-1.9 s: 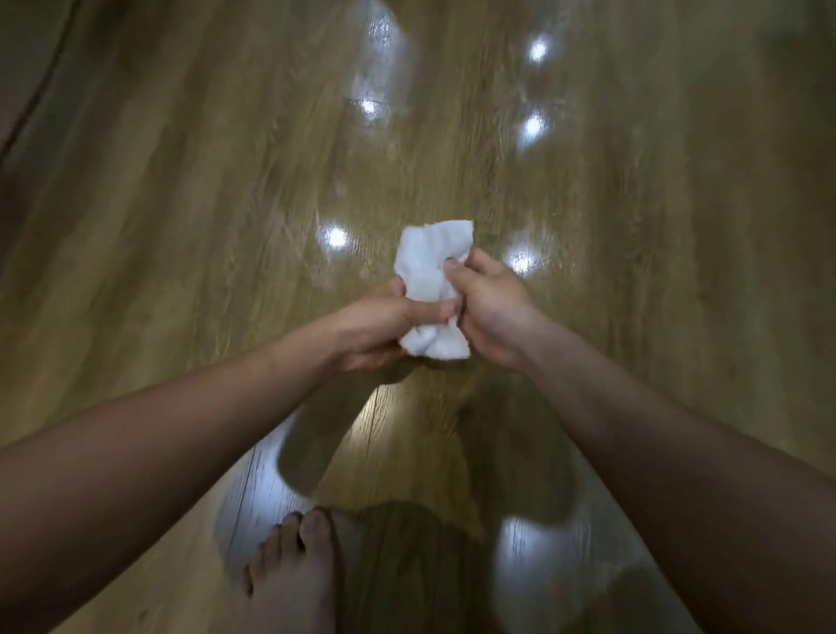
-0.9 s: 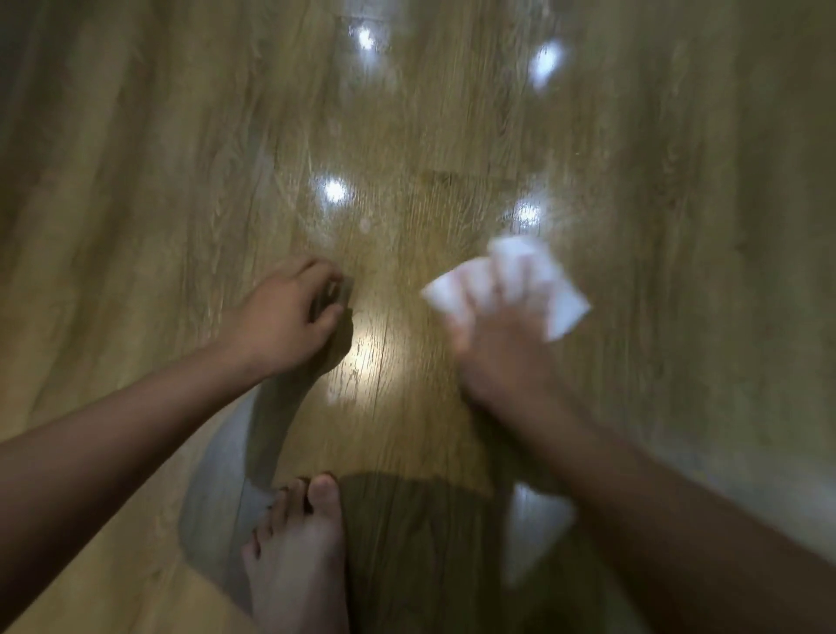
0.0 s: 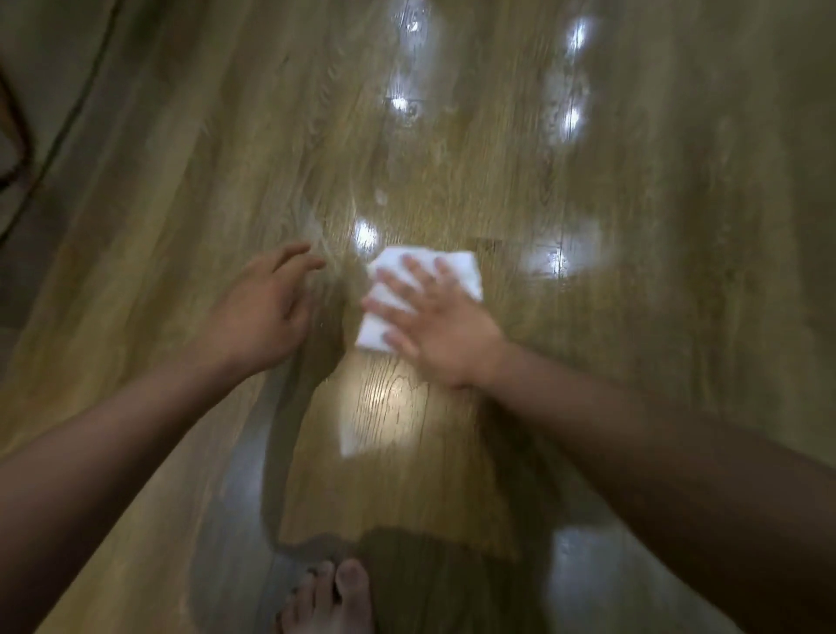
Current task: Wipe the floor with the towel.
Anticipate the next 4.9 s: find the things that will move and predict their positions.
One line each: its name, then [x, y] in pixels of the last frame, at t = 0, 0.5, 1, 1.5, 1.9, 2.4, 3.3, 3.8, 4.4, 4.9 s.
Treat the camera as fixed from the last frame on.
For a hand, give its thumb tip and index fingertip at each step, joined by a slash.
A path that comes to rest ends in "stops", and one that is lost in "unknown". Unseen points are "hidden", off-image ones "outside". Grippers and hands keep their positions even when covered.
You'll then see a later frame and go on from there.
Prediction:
white towel: [418, 298] [547, 208] [627, 192] [348, 225] [322, 236] [309, 102] [245, 132] [299, 205] [364, 203] [398, 320]
left hand: [310, 296]/[317, 263] [353, 294]/[348, 254] [306, 250]/[303, 230] [280, 241]/[269, 219] [271, 238]/[263, 220] [282, 238]/[268, 214] [249, 211]/[232, 189] [273, 221]/[257, 191] [277, 225]/[261, 191] [278, 228]/[264, 195]
right hand: [387, 332]/[372, 297] [505, 213]/[534, 179] [586, 170]/[619, 158] [333, 259]/[311, 234] [292, 287]/[279, 253] [284, 127]/[289, 95] [252, 152]/[231, 146] [307, 235]/[281, 229] [379, 234]/[346, 222] [419, 352]/[381, 342]

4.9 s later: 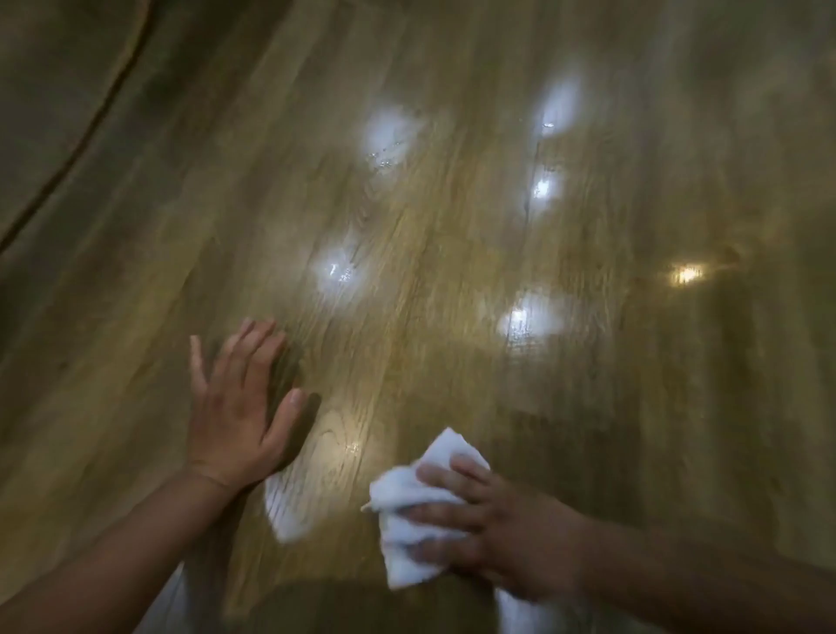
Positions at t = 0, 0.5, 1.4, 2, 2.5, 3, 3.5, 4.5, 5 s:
white towel: [428, 507] [490, 443] [806, 303] [531, 131] [462, 134] [594, 232] [809, 274] [714, 555] outside
left hand: [298, 386]/[282, 335] [451, 389]/[446, 335] [506, 290]/[491, 253] [506, 292]/[488, 261] [503, 294]/[487, 262] [506, 289]/[489, 259] [502, 285]/[489, 259] [667, 429]/[641, 386] [636, 392]/[620, 371]
right hand: [455, 556]/[409, 539] [498, 497]/[456, 466] [773, 305]/[767, 287] [515, 148]/[504, 123] [447, 151]/[434, 134] [572, 261]/[561, 234] [780, 262]/[775, 245] [748, 602]/[690, 554] outside

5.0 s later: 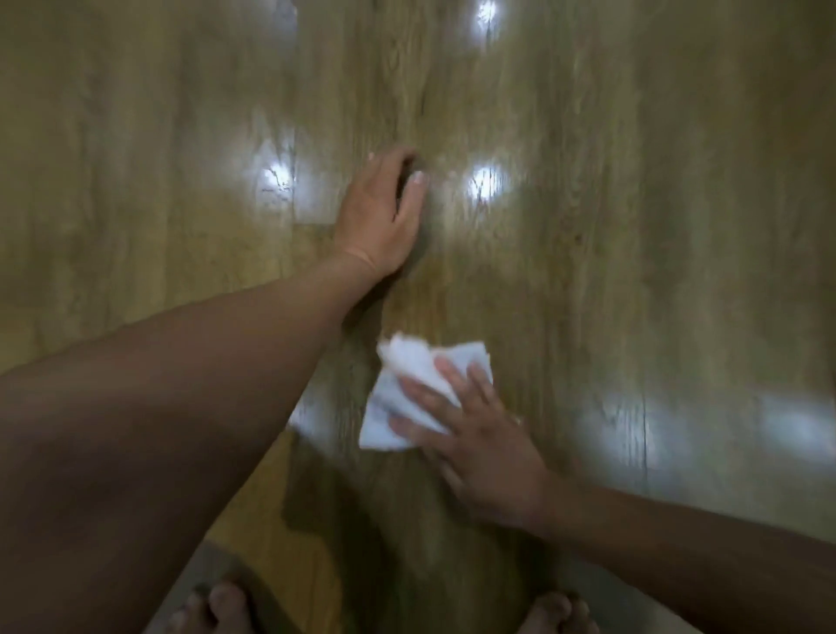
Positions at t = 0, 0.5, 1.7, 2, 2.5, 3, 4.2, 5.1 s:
white towel: [426, 393] [364, 148] [43, 47] [67, 185] [246, 332] [257, 260] [110, 148] outside
left hand: [413, 174]/[413, 161] [152, 287]/[143, 268] [157, 304]/[137, 264] [160, 305]/[142, 269] [147, 303]/[134, 263] [143, 298]/[133, 265] [127, 391]/[46, 350] [248, 265]/[170, 141]
right hand: [432, 452]/[392, 412] [364, 195]/[332, 157] [42, 99]/[22, 74] [92, 204]/[64, 200] [277, 358]/[242, 357] [288, 300]/[249, 287] [132, 194]/[102, 179] outside

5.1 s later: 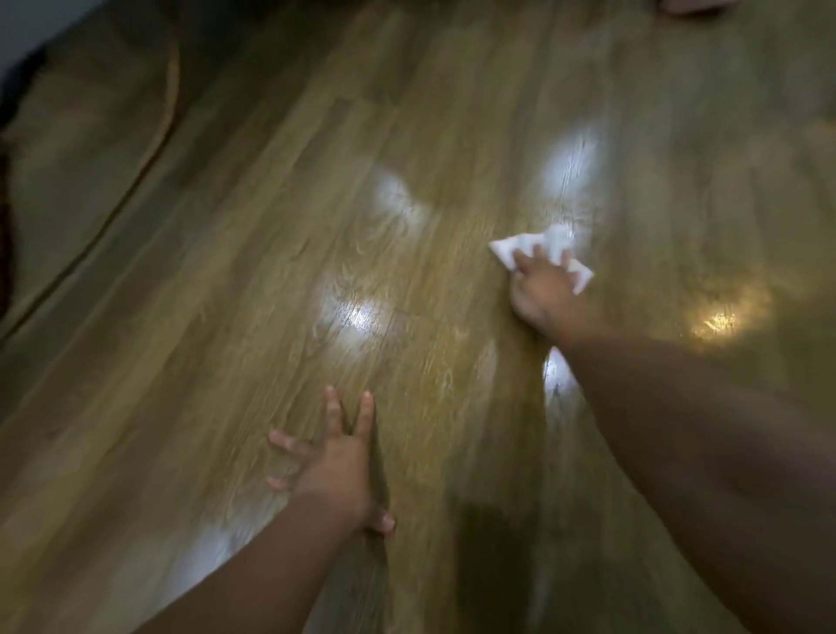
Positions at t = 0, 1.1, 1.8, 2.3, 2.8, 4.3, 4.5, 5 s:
white towel: [542, 260] [317, 336] [585, 234] [467, 214] [466, 220] [703, 311] [667, 441] [543, 307]
left hand: [395, 519]/[366, 386] [395, 525]/[366, 389] [448, 378]/[436, 339] [444, 395]/[433, 364] [443, 388]/[429, 357] [616, 445]/[598, 408] [622, 444]/[602, 414] [621, 457]/[599, 421]
right hand: [510, 282]/[502, 273] [320, 355]/[322, 352] [555, 236]/[567, 220] [463, 226]/[466, 204] [475, 245]/[469, 216] [684, 327]/[676, 298] [682, 487]/[643, 454] [561, 336]/[539, 312]

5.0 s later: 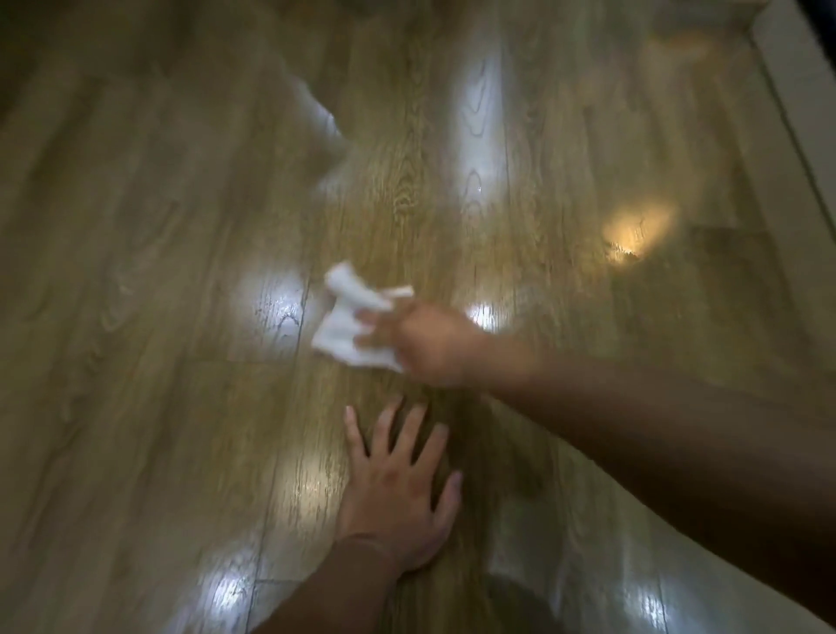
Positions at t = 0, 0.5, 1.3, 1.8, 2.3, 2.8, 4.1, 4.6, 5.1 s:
white towel: [362, 319] [554, 333] [683, 282] [730, 308] [631, 357] outside outside outside outside
left hand: [455, 479]/[438, 437] [456, 474]/[437, 429] [458, 475]/[437, 426] [462, 471]/[439, 423] [463, 471]/[442, 412] [289, 462]/[307, 466] outside outside outside
right hand: [387, 349]/[360, 325] [564, 386]/[536, 352] [667, 304]/[667, 269] [702, 320]/[708, 281] [631, 399]/[604, 360] outside outside/[75, 592] outside outside

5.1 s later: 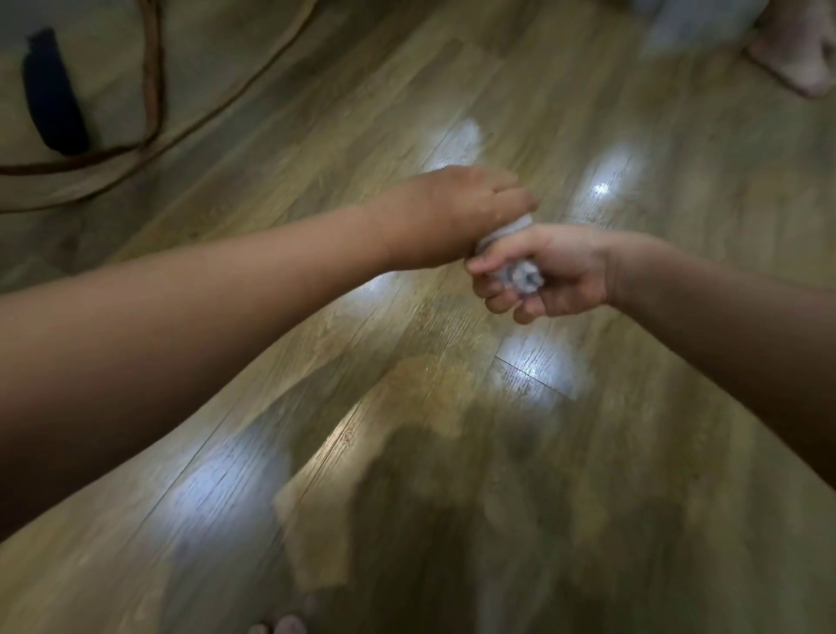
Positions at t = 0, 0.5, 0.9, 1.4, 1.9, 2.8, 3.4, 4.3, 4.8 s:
white towel: [511, 256] [479, 284] [456, 293] [421, 342] [417, 355] [398, 286] [365, 309] [438, 180] [413, 187]
left hand: [501, 229]/[518, 210] [472, 299]/[473, 264] [466, 260]/[451, 264] [392, 308]/[392, 301] [390, 362]/[395, 334] [422, 286]/[415, 246] [392, 307]/[382, 272] [466, 179]/[455, 153] [440, 179]/[425, 150]
right hand: [467, 273]/[483, 272] [487, 261]/[461, 276] [472, 273]/[478, 272] [463, 298]/[470, 298] [369, 386]/[375, 335] [460, 299]/[465, 268] stops

